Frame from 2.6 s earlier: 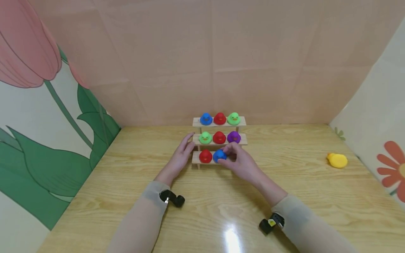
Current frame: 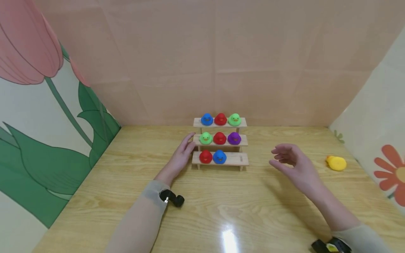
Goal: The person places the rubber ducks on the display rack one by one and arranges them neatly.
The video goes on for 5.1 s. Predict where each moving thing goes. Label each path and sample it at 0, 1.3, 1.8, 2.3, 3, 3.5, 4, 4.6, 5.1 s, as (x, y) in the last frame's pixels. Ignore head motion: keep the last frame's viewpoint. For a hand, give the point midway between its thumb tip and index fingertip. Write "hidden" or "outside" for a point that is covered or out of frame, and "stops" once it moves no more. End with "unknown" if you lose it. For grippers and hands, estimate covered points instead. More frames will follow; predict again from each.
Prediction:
right hand: (282, 155) (341, 147) (347, 150) (346, 155) (349, 157) (349, 157) (348, 158) (342, 161) (338, 161)

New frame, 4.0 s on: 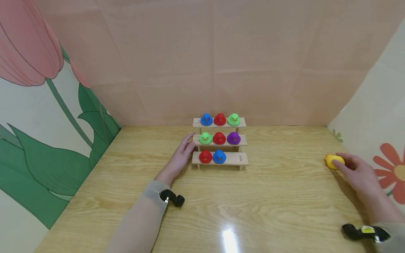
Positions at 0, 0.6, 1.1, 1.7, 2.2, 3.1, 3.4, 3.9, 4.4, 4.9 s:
yellow rubber duck: (335, 162) (333, 162) (329, 161) (330, 164) (327, 165) (326, 164) (326, 165) (326, 165) (327, 165) (321, 160)
right hand: (346, 157) (341, 160) (336, 160) (343, 161) (340, 156) (335, 161) (334, 162) (334, 163) (334, 163) (328, 160)

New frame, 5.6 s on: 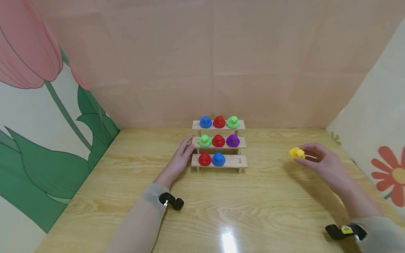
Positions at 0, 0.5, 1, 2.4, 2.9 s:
yellow rubber duck: (297, 154) (276, 150) (254, 153) (235, 159) (234, 159)
right hand: (305, 154) (283, 150) (261, 154) (241, 159) (241, 158)

